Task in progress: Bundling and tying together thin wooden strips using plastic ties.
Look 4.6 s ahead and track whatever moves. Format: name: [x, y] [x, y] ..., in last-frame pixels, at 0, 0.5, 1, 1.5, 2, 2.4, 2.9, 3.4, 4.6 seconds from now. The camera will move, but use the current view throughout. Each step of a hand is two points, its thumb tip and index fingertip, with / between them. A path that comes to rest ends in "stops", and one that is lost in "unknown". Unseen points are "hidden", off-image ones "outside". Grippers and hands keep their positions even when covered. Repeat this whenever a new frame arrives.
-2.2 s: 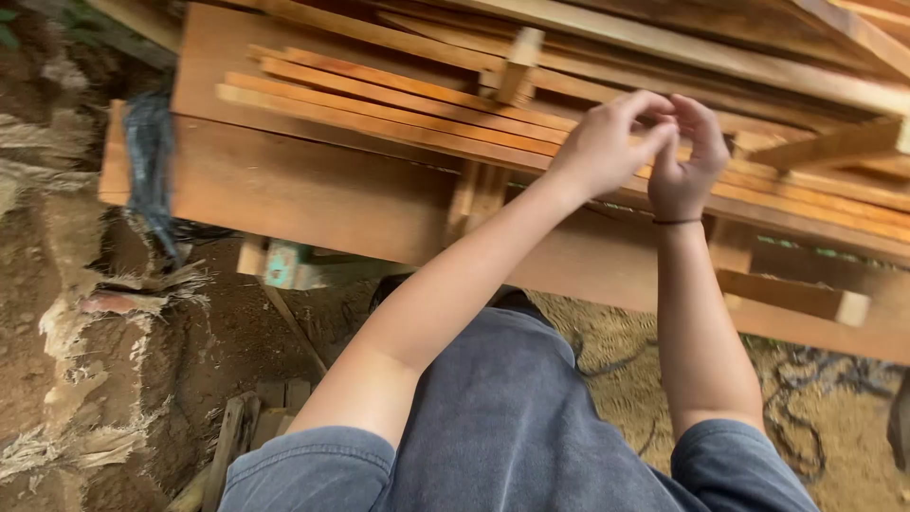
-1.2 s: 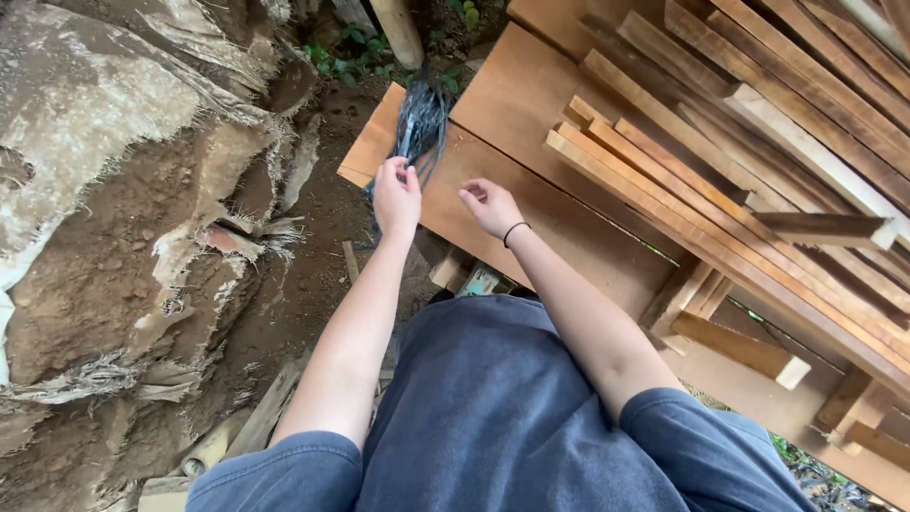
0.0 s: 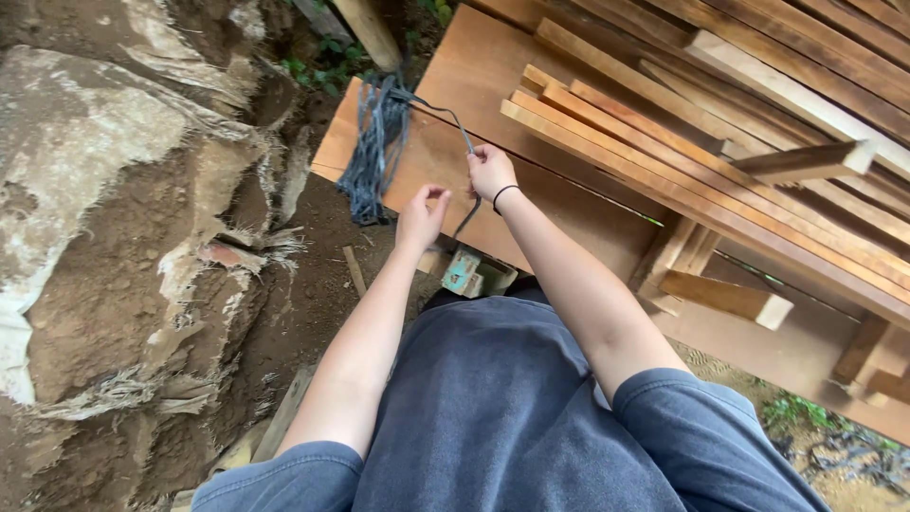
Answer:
short dark plastic tie: [471, 151] [657, 118] [644, 150] [655, 163] [667, 177] [630, 185] [661, 161] [654, 157] [646, 177]
left hand: [449, 196]/[444, 194] [538, 181]/[545, 181] [574, 177]/[602, 171] [593, 187]/[595, 187] [591, 206]/[578, 208] [621, 203]/[625, 203] [672, 176]/[671, 178] [653, 160]/[657, 155] [645, 165]/[640, 158]
right hand: [471, 157]/[469, 157] [651, 98]/[642, 97] [637, 145]/[632, 150] [640, 149]/[651, 140] [677, 158]/[660, 155] [666, 174]/[653, 170] [682, 144]/[678, 145] [666, 154]/[661, 153] [674, 168]/[680, 143]

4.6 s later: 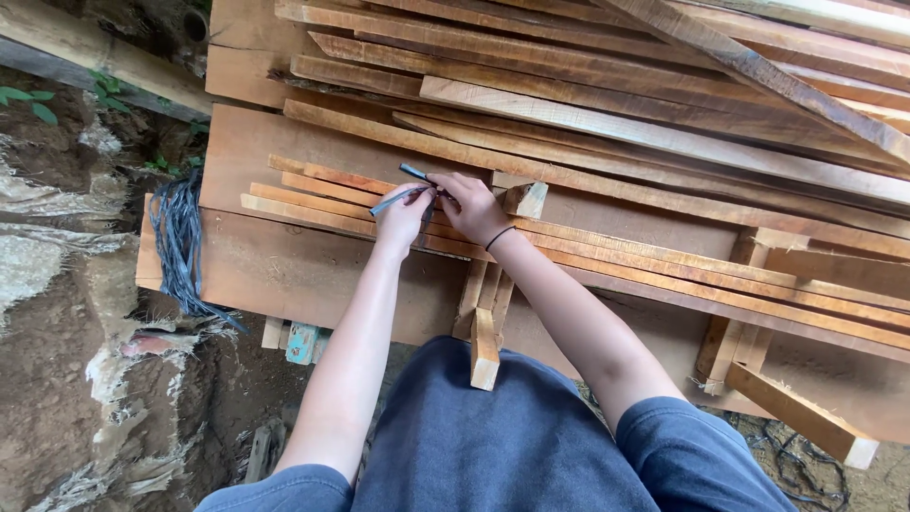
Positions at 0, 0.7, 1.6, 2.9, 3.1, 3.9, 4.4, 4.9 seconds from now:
short dark plastic tie: [428, 208] [425, 203] [433, 211] [432, 211] [441, 217] [446, 200] [442, 209] [439, 211]
left hand: [435, 192]/[432, 186] [427, 185]/[423, 183] [431, 233]/[433, 247] [416, 209]/[428, 227] [416, 178]/[429, 190] [442, 182]/[451, 191] [432, 196]/[431, 195] [437, 197]/[438, 195]
right hand: [442, 197]/[430, 176] [438, 203]/[433, 188] [450, 166]/[459, 177] [452, 194]/[456, 204] [445, 190]/[450, 186] [447, 184]/[443, 195] [445, 182]/[443, 193] [445, 194]/[442, 193]

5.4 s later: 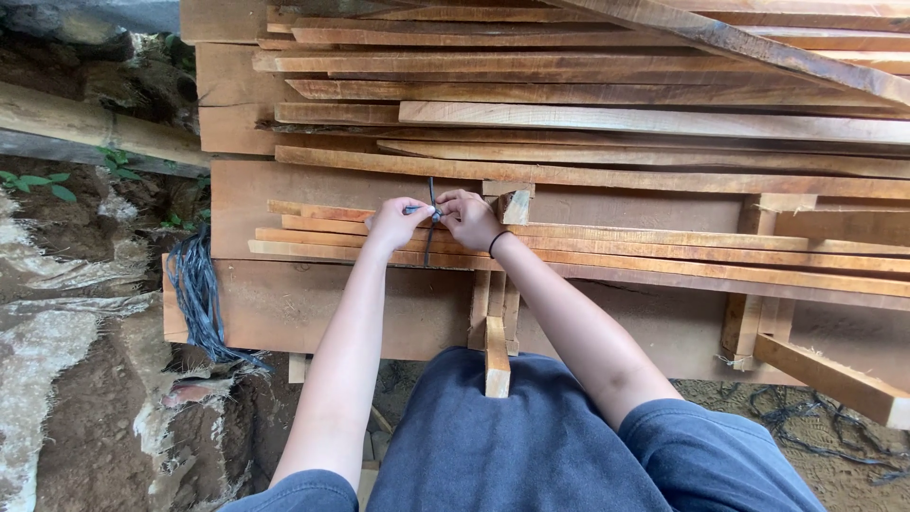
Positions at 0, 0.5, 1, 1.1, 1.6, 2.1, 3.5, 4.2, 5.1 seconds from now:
short dark plastic tie: [434, 220] [425, 228] [429, 221] [430, 222] [415, 215] stops
long dark plastic tie: hidden hidden hidden hidden hidden hidden [264, 271] [321, 235] [533, 288]
left hand: [429, 211]/[427, 208] [422, 200]/[420, 209] [418, 184]/[420, 195] [417, 184]/[419, 195] [385, 184]/[377, 181] [259, 262]/[258, 258] [256, 290]/[259, 291] [298, 274]/[276, 269] [507, 265]/[523, 251]
right hand: [443, 220]/[441, 219] [432, 217]/[428, 212] [436, 231]/[437, 232] [437, 231]/[437, 231] [450, 210]/[440, 202] [306, 216]/[304, 214] [266, 271]/[271, 277] [335, 243]/[322, 243] [526, 291]/[512, 284]

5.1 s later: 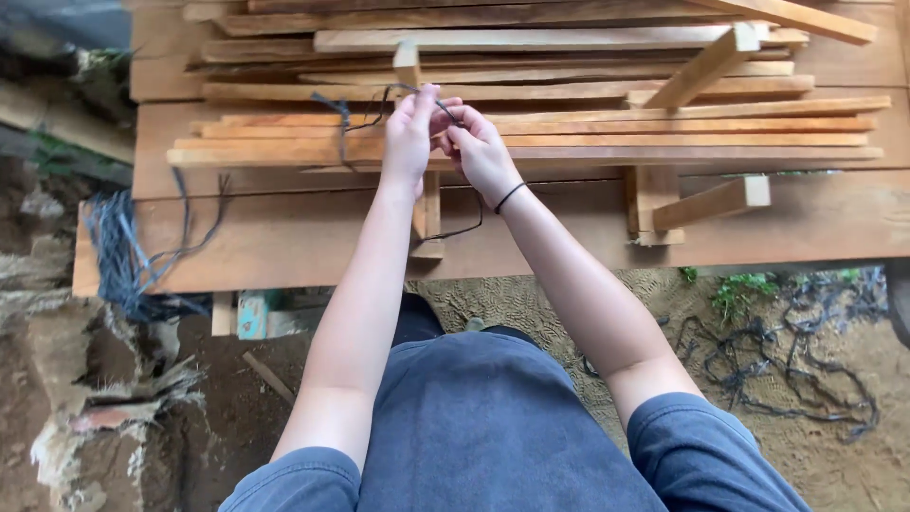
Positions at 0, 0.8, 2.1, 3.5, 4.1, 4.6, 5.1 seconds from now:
long dark plastic tie: [455, 122] [523, 227] [554, 211] [602, 141] [625, 121] [598, 121] [596, 117]
left hand: [425, 88]/[443, 93] [518, 130]/[513, 136] [591, 130]/[562, 145] [602, 116]/[594, 123] [607, 109]/[600, 125] [597, 133]/[599, 139] [597, 116]/[596, 132]
right hand: [451, 130]/[437, 121] [541, 237]/[544, 244] [538, 236]/[534, 235] [611, 150]/[603, 162] [626, 87]/[615, 74] [593, 88]/[581, 76] [598, 141]/[597, 138]

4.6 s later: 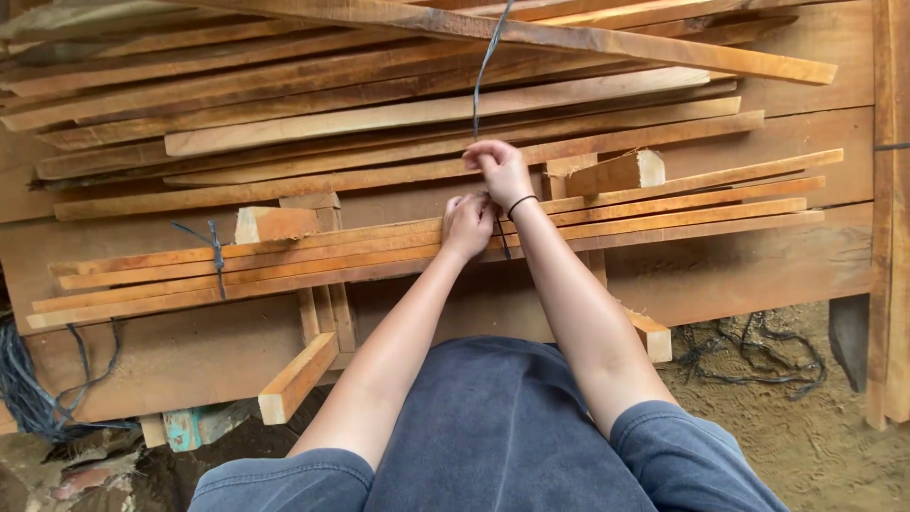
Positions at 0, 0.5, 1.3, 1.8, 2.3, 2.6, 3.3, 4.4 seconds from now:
left hand: [491, 205]/[496, 208] [487, 192]/[489, 206] [458, 171]/[460, 180] [489, 191]/[488, 202] [487, 201]/[486, 200] [486, 200]/[487, 198] [490, 202]/[490, 200] [493, 189]/[495, 196]
right hand: [481, 156]/[465, 145] [491, 218]/[491, 212] [489, 201]/[485, 204] [494, 197]/[486, 202] [496, 196]/[507, 197] [495, 208]/[491, 193] [489, 222]/[490, 220] [499, 201]/[493, 198]

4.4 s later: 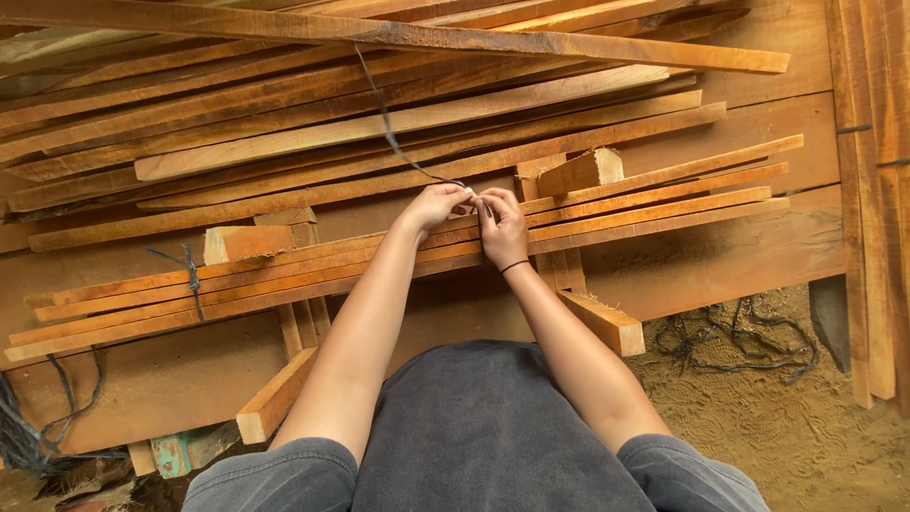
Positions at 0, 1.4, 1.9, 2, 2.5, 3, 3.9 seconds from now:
left hand: [473, 192]/[476, 198] [439, 164]/[448, 167] [447, 161]/[457, 163] [454, 174]/[467, 162] [457, 219]/[460, 213] [472, 214]/[472, 210] [465, 210]/[466, 211]
right hand: [479, 203]/[473, 200] [470, 198]/[469, 201] [463, 211]/[465, 205] [465, 210]/[467, 205] [473, 209]/[472, 212] [478, 215]/[469, 204] [469, 208]/[461, 205]

